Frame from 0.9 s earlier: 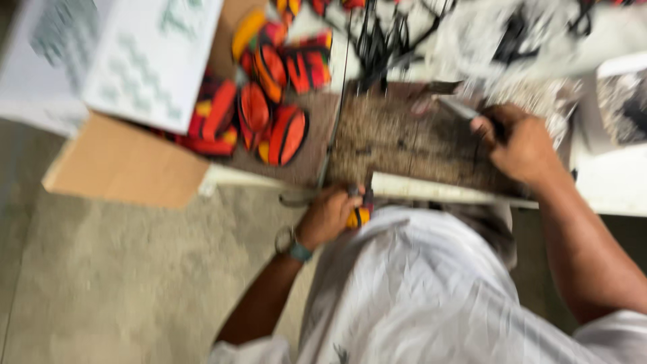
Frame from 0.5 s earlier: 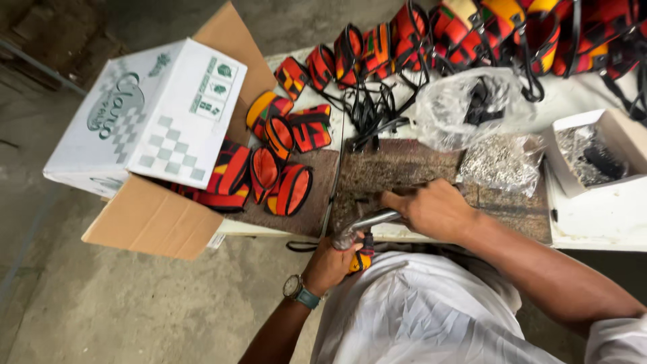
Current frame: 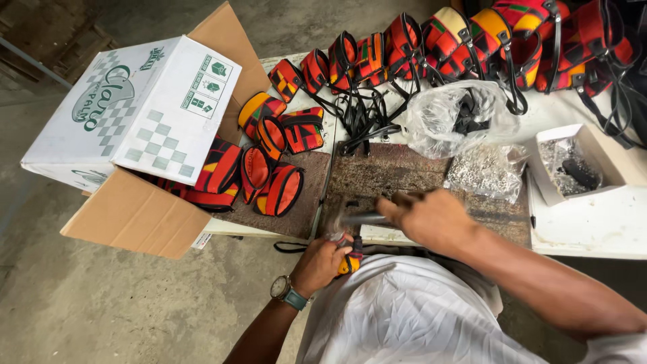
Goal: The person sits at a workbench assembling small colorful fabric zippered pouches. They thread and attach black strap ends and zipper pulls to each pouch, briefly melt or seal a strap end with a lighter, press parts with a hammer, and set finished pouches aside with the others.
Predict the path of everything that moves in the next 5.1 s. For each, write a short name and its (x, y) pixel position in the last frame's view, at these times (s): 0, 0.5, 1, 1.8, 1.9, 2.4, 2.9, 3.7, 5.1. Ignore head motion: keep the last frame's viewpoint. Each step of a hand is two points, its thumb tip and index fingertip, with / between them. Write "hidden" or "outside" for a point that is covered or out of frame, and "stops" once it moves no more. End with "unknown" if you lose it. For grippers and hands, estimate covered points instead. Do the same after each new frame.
metal claw hammer: (366, 218) (421, 190) stops
red patterned zippered pouch with black strap: (350, 258) (354, 254) (348, 262) (416, 152) (395, 161) (383, 166) (385, 175) (393, 173) (402, 185)
left hand: (346, 246)/(348, 239) (356, 236)/(355, 227) (351, 236)/(347, 228) (372, 178)/(373, 166) (359, 170)/(369, 165) (371, 174)/(373, 156) (382, 180)/(384, 168) (384, 182)/(373, 158) (390, 183)/(380, 167)
right hand: (403, 216)/(385, 201) (438, 203)/(429, 183) (351, 271)/(340, 243) (455, 169)/(485, 161) (436, 173)/(461, 158) (460, 140)/(434, 140) (419, 170)/(424, 157) (458, 160)/(444, 151) (446, 176)/(442, 169)

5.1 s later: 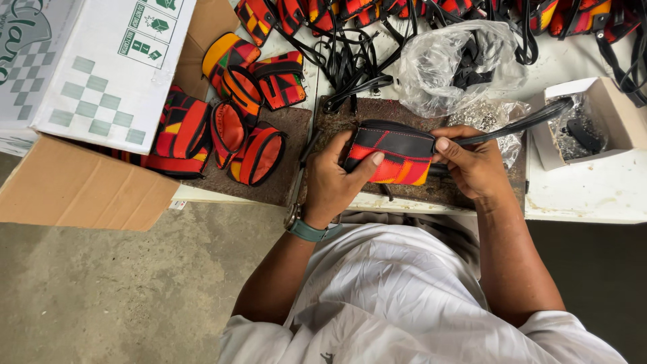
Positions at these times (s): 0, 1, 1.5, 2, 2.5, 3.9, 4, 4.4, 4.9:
red patterned zippered pouch with black strap: (392, 154) (380, 146) (370, 140) (383, 147) (411, 138) hidden hidden outside hidden
left hand: (380, 154)/(369, 136) (379, 153)/(370, 138) (357, 147)/(346, 134) (364, 136)/(363, 125) (391, 116)/(398, 98) (392, 107)/(393, 99) (387, 108)/(390, 101) (382, 119)/(385, 113) (266, 163)/(252, 150)
right hand: (441, 142)/(437, 134) (428, 145)/(440, 117) (432, 128)/(437, 132) (441, 204)/(427, 155) (557, 232)/(518, 161) unknown

